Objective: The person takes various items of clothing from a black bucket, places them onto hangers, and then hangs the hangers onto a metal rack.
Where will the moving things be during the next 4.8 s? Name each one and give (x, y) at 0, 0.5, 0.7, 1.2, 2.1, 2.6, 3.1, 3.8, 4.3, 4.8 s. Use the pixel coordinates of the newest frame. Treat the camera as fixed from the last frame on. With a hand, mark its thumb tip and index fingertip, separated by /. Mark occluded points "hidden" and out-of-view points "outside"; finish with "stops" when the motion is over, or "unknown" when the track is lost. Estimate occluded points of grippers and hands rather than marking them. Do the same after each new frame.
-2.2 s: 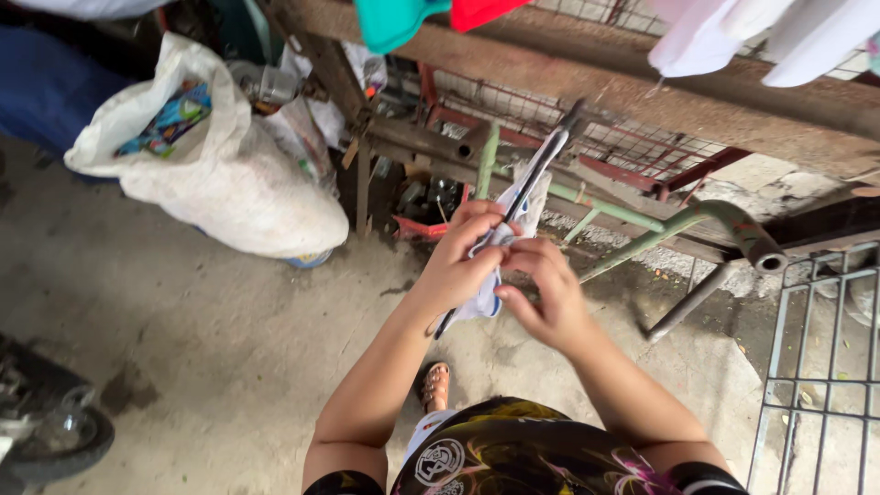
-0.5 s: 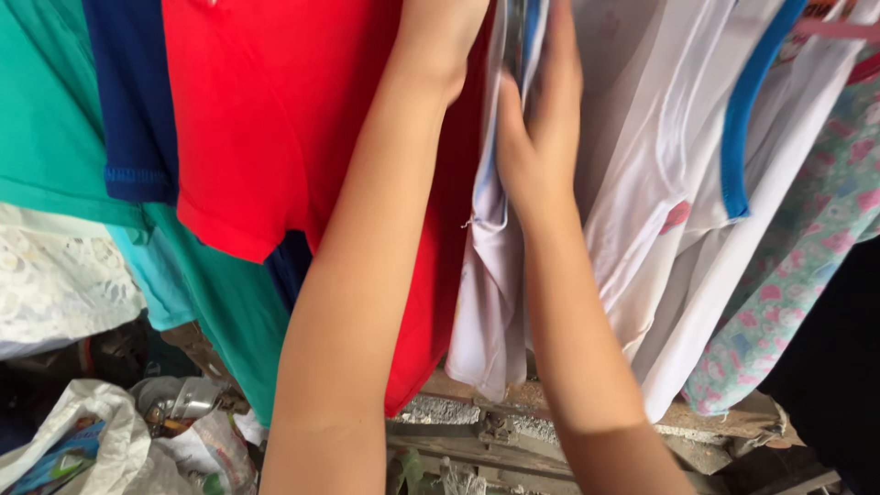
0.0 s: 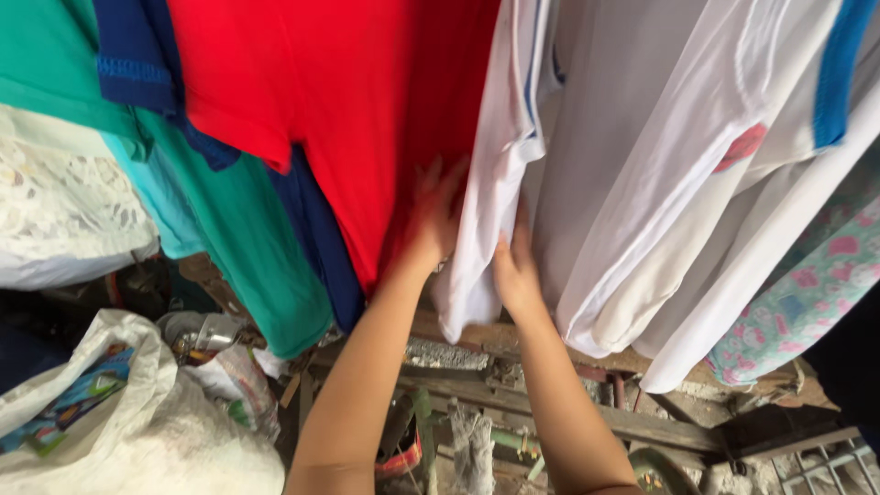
white blue-trimmed shirt on black hanger: (498, 165) (493, 179) (504, 186) (504, 186) hidden hidden hidden hidden hidden hidden
left hand: (464, 197)/(462, 162) (467, 293)/(459, 253) (436, 334)/(438, 296) outside outside outside outside outside outside outside
right hand: (496, 233)/(518, 196) (447, 301)/(465, 252) (459, 335)/(476, 297) outside outside outside outside outside outside outside

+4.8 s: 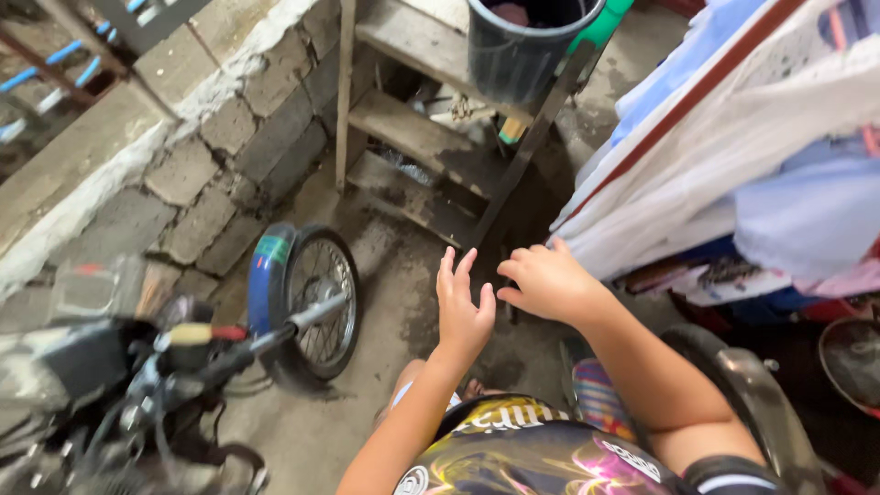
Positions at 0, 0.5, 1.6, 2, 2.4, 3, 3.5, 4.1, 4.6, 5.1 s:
small pink garment with blue stripe: hidden outside (500, 49) outside outside outside hidden hidden (355, 29) (483, 44)
left hand: (487, 287)/(471, 251) (506, 116)/(507, 89) (493, 14)/(495, 5) outside (552, 0)/outside outside (330, 90)/(336, 91) (315, 105)/(320, 110) (349, 36)/(350, 25) (462, 61)/(469, 52)
right hand: (506, 301)/(512, 279) (532, 112)/(531, 100) (511, 62)/(520, 51) outside outside outside (295, 127)/(297, 127) (296, 140)/(291, 137) (375, 24)/(372, 26) (513, 33)/(516, 28)

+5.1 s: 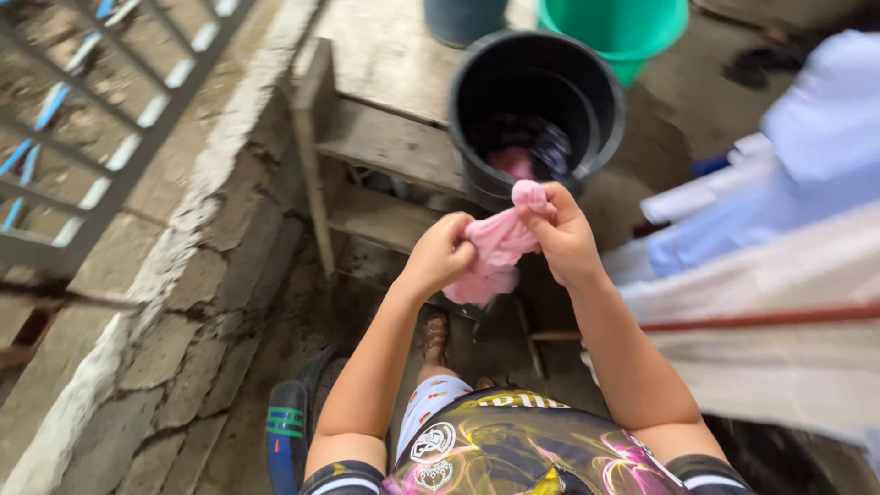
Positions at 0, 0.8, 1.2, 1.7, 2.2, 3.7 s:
small pink garment with blue stripe: (495, 247) (586, 302) (551, 308) (593, 281) (586, 335) outside
left hand: (465, 244)/(471, 231) (559, 256)/(567, 258) (601, 303)/(621, 283) (593, 260)/(618, 235) (607, 300)/(595, 277) outside
right hand: (524, 211)/(526, 201) (663, 283)/(681, 266) (587, 319)/(622, 277) (592, 330)/(596, 327) (683, 352)/(643, 327) outside

